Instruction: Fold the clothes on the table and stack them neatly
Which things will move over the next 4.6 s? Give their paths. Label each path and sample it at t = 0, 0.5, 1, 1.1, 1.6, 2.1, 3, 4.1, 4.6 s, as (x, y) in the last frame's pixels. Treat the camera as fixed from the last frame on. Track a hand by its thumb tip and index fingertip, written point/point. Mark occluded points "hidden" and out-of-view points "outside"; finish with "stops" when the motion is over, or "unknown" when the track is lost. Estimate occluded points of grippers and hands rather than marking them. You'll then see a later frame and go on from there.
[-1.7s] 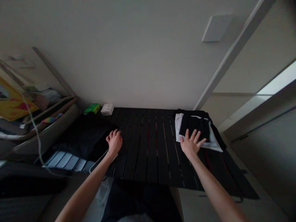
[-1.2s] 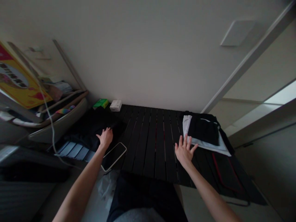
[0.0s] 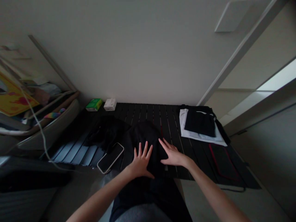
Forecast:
black T-shirt: (146, 142) (151, 166) (146, 156) (147, 157) (146, 154) (156, 149) (151, 148) (143, 132) (146, 136)
left hand: (153, 175)/(152, 146) (143, 146)/(146, 150) (130, 131)/(122, 123) (138, 140)/(136, 129) (141, 137)/(139, 133) (156, 165)/(152, 150) (137, 143)/(133, 133) (103, 113)/(103, 104) (137, 130)/(138, 125)
right hand: (163, 161)/(160, 140) (163, 149)/(161, 148) (156, 168)/(159, 148) (153, 177)/(155, 153) (165, 163)/(156, 157) (180, 128)/(176, 123) (162, 116)/(161, 111) (184, 107)/(181, 103) (157, 128)/(157, 119)

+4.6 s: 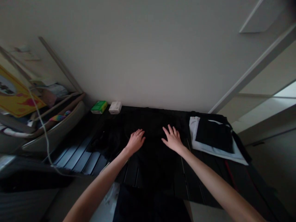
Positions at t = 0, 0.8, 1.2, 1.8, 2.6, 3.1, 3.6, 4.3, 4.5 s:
black T-shirt: (154, 148) (157, 157) (161, 172) (166, 155) (158, 159) (154, 159) (157, 158) (156, 156) (157, 155)
left hand: (143, 138)/(144, 132) (131, 183)/(140, 181) (134, 173)/(140, 173) (153, 151)/(153, 141) (146, 142)/(146, 134) (125, 119)/(123, 116) (128, 115)/(126, 116) (133, 113)/(132, 117) (134, 114)/(132, 116)
right hand: (165, 137)/(165, 127) (193, 168)/(178, 156) (195, 156)/(193, 157) (189, 122)/(190, 122) (162, 136)/(162, 128) (163, 135)/(163, 127) stops

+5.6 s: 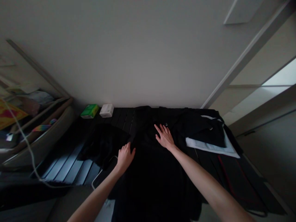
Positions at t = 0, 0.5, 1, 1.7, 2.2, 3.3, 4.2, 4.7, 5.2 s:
black T-shirt: (157, 162) (157, 170) (161, 177) (165, 162) (166, 155) (164, 157) (165, 158) (164, 159) (161, 161)
left hand: (133, 148)/(131, 144) (132, 180)/(129, 168) (133, 219)/(140, 196) (151, 160)/(148, 148) (151, 160)/(147, 147) (154, 167)/(154, 152) unknown
right hand: (157, 135)/(156, 125) (157, 136)/(155, 130) (139, 137)/(140, 125) (160, 131)/(161, 125) (166, 108)/(167, 107) (145, 126)/(148, 117) (165, 123)/(170, 117) unknown

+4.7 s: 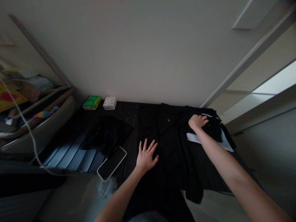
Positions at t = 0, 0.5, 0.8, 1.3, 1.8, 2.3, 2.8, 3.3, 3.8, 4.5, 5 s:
black T-shirt: (167, 150) (166, 151) (163, 152) (157, 152) (162, 160) (160, 158) (162, 161) (157, 159) (161, 169) (158, 142) (156, 140)
left hand: (158, 156)/(159, 144) (158, 157)/(158, 144) (158, 157)/(158, 144) (149, 143)/(148, 134) (152, 147)/(152, 140) (168, 155)/(159, 142) (162, 193)/(155, 167) (137, 188)/(152, 179) (152, 200)/(153, 183) (148, 120)/(143, 113) (148, 135)/(143, 128)

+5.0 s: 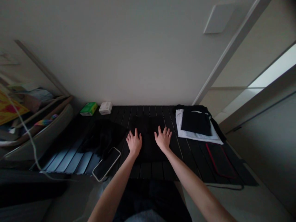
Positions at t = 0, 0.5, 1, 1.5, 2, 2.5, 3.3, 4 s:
black T-shirt: (148, 139) (156, 146) (202, 116) (199, 123) stops
black T-shirt: (103, 137) (103, 137) (103, 137) (103, 134) (126, 132) (148, 144) (146, 139) (141, 135)
left hand: (140, 134)/(136, 129) (148, 143)/(146, 135) (180, 121)/(178, 108) (115, 139)/(111, 134) (127, 122)/(127, 121) (127, 122)/(125, 115) (137, 152)/(136, 137) (116, 107)/(120, 100)
right hand: (156, 132)/(160, 126) (168, 140)/(163, 133) (205, 109)/(212, 101) (179, 134)/(182, 125) (159, 139)/(166, 124) (169, 129)/(168, 125) (162, 148)/(160, 146) (175, 151)/(171, 148)

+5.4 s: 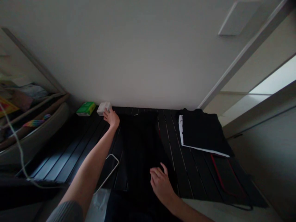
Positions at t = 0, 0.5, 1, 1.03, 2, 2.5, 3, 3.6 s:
black T-shirt: (141, 151) (144, 152) (150, 155) (150, 155) (143, 150) (143, 150) (143, 150) (141, 152)
left hand: (117, 113)/(115, 109) (139, 133)/(135, 123) (144, 132)/(141, 124) (146, 132)/(142, 124) (128, 129)/(131, 123) (119, 118)/(117, 113) (123, 123)/(125, 120) (113, 173)/(119, 171)
right hand: (153, 172)/(148, 171) (144, 132)/(145, 124) (181, 120)/(181, 117) (177, 120)/(177, 117) (153, 127)/(153, 123) (164, 116)/(167, 113) (162, 118)/(163, 113) (165, 179)/(158, 179)

